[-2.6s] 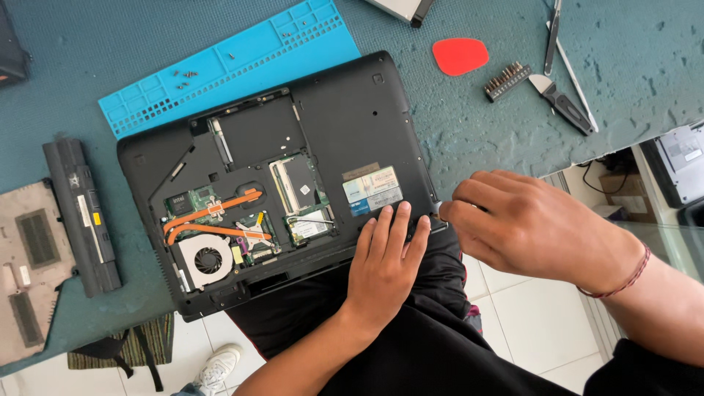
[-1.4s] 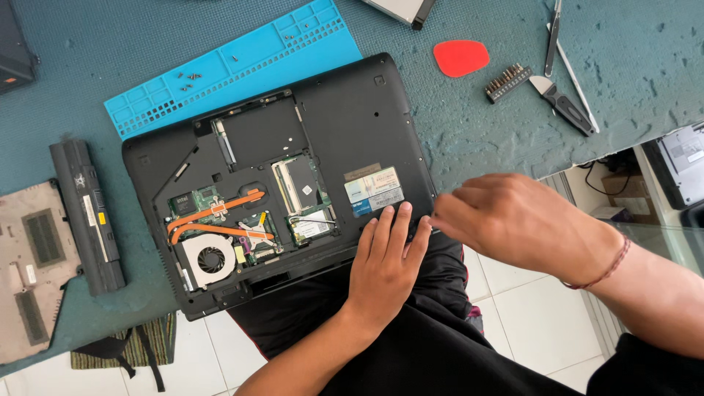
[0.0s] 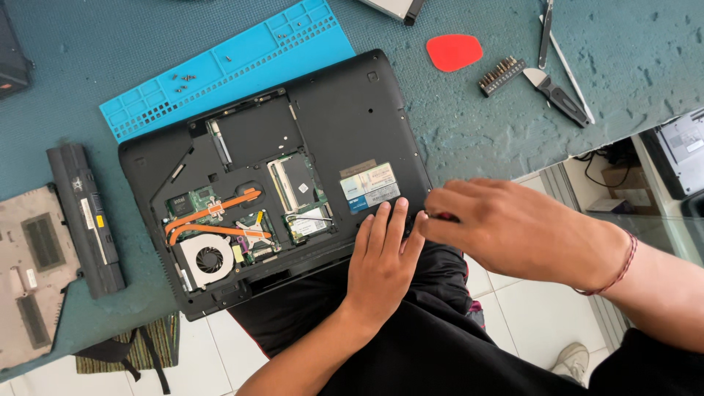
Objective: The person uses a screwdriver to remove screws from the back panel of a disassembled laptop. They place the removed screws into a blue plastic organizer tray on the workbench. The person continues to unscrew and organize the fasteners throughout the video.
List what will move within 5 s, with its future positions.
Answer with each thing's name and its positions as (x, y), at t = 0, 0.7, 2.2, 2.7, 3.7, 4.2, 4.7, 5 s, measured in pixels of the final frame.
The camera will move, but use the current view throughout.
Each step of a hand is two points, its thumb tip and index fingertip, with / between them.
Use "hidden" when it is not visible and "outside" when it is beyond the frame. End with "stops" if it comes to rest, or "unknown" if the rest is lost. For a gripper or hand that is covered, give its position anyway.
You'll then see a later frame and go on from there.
black and red screwdriver: (442, 216) hidden hidden hidden (488, 174) (440, 177) (375, 168) (352, 157)
small dark screw: hidden hidden hidden hidden (432, 207) (381, 207) (301, 179) (279, 168)
left hand: (406, 231)/(422, 215) (405, 230)/(423, 216) (406, 229)/(423, 216) (408, 229)/(424, 215) (418, 230)/(409, 207) (374, 224)/(375, 212) (294, 195)/(292, 176) (268, 179)/(273, 163)
right hand: (450, 221)/(435, 229) (454, 211)/(475, 218) (455, 209)/(456, 223) (434, 228)/(437, 211) (486, 156)/(492, 148) (450, 159)/(454, 161) (397, 178)/(412, 165) (376, 163)/(378, 146)

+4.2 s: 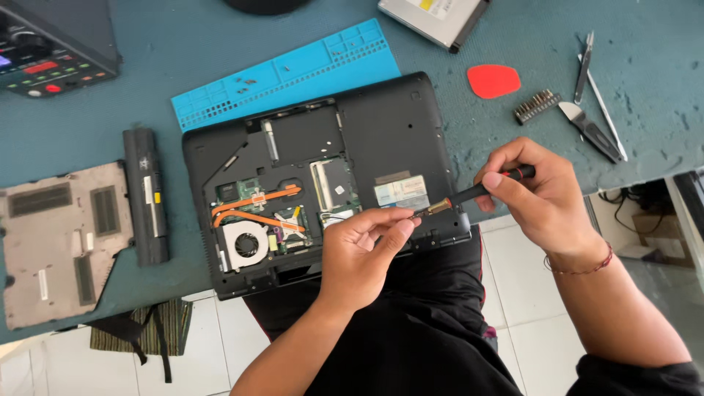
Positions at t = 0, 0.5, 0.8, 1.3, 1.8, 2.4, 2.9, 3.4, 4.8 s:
black and red screwdriver: (475, 191) (419, 174) (395, 165) (432, 171) (427, 177) (462, 160) (463, 175) (452, 194) (479, 199)
small dark screw: (415, 215) (347, 179) (329, 166) hidden hidden (297, 66) stops
left hand: (410, 227)/(412, 216) (345, 189)/(345, 173) (326, 172)/(330, 160) (281, 63)/(288, 71) (265, 70)/(264, 71) (227, 178)/(230, 159) (176, 293)/(200, 241) (154, 313)/(192, 246) (387, 263)/(378, 250)
right hand: (487, 176)/(490, 178) (439, 185)/(454, 175) (417, 172)/(421, 157) (451, 173)/(453, 162) (444, 177)/(443, 169) (482, 151)/(481, 157) (472, 172)/(480, 170) (466, 190)/(472, 193) (492, 195)/(495, 191)

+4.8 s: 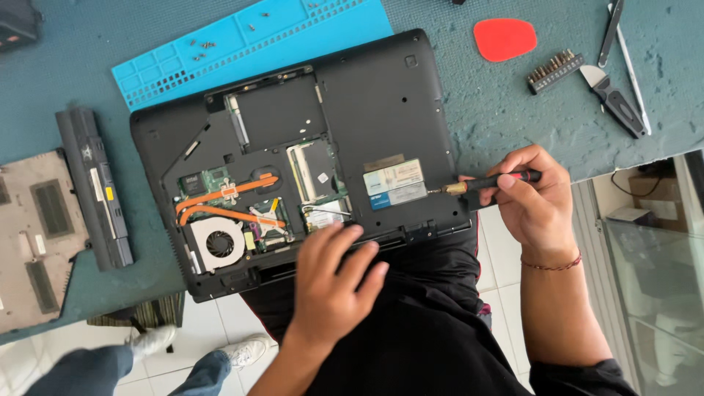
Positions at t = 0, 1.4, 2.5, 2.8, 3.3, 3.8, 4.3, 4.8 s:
black and red screwdriver: (486, 183) (490, 138) (432, 51) (416, 61) (410, 73) (408, 78) (415, 78) (417, 83)
left hand: (383, 263)/(373, 249) (208, 282)/(162, 260) (426, 230)/(410, 172) (426, 230)/(411, 173) (428, 232)/(411, 172) (446, 217)/(411, 160) (448, 199)/(413, 134) (448, 199)/(413, 134)
right hand: (502, 178)/(505, 173) (509, 138)/(533, 125) (441, 51)/(424, 21) (423, 66)/(403, 40) (415, 70)/(417, 57) (420, 84)/(425, 73) (414, 82)/(435, 67) (417, 94)/(436, 79)

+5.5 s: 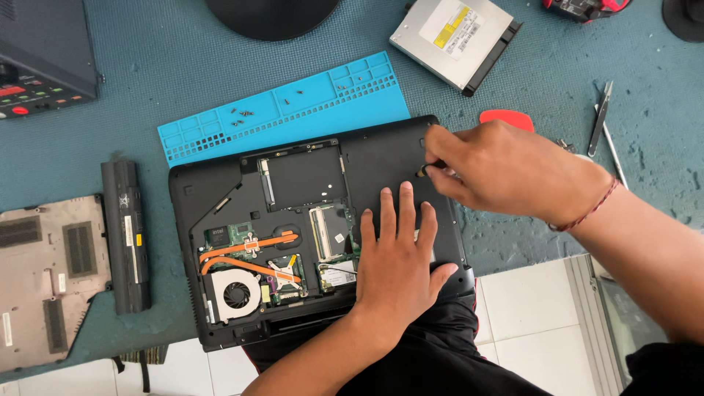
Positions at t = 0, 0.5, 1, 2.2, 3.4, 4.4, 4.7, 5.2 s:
black and red screwdriver: (436, 165) (433, 158) hidden hidden (437, 158) (486, 276) stops
left hand: (453, 264)/(424, 205) (454, 264)/(425, 205) (455, 264)/(425, 205) (457, 262)/(424, 196) (241, 329)/(199, 311) (259, 344)/(195, 333) (261, 345)/(199, 336) (259, 342)/(200, 325)
right hand: (435, 169)/(446, 159) (416, 170)/(450, 149) (427, 174)/(443, 170) (422, 175)/(426, 169) (419, 169)/(441, 151) (448, 300)/(472, 240) (450, 298)/(473, 242) (446, 303)/(473, 243)

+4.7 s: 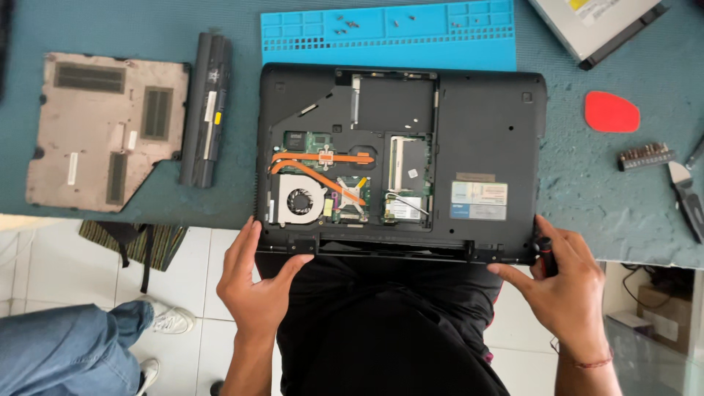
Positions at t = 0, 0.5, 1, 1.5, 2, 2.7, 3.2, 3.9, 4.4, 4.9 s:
black and red screwdriver: (546, 255) (542, 252) (600, 110) (569, 100) (564, 100) (530, 126) (529, 126) (548, 117) (559, 115) (531, 125)
left hand: (306, 255)/(255, 226) (304, 251)/(257, 217) (503, 226)/(494, 179) (516, 213)/(513, 149) (518, 214)/(514, 151) (511, 214)/(510, 150) (514, 213)/(509, 151) stops
right hand: (496, 267)/(538, 219) (491, 271)/(536, 221) (631, 84)/(613, 91) (546, 93)/(566, 88) (530, 103)/(562, 94) (597, 130)/(551, 132) (575, 131)/(527, 127) (562, 122)/(537, 111) (570, 122)/(545, 103) (531, 120)/(553, 116)

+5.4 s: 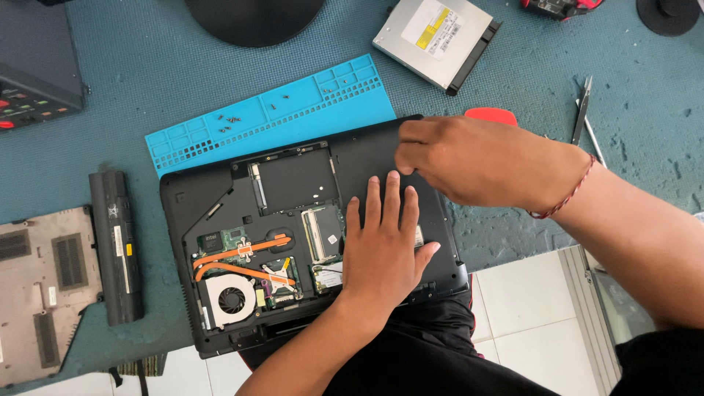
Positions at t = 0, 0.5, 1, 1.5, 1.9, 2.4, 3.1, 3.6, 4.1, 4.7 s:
right hand: (427, 167)/(419, 175) (417, 171)/(425, 165) (414, 170)/(410, 162) (420, 167)/(410, 153) (417, 170)/(407, 162) (432, 168)/(403, 173) (416, 176)/(406, 153) (416, 167)/(411, 159) (410, 168)/(408, 163) (416, 165)/(423, 157)

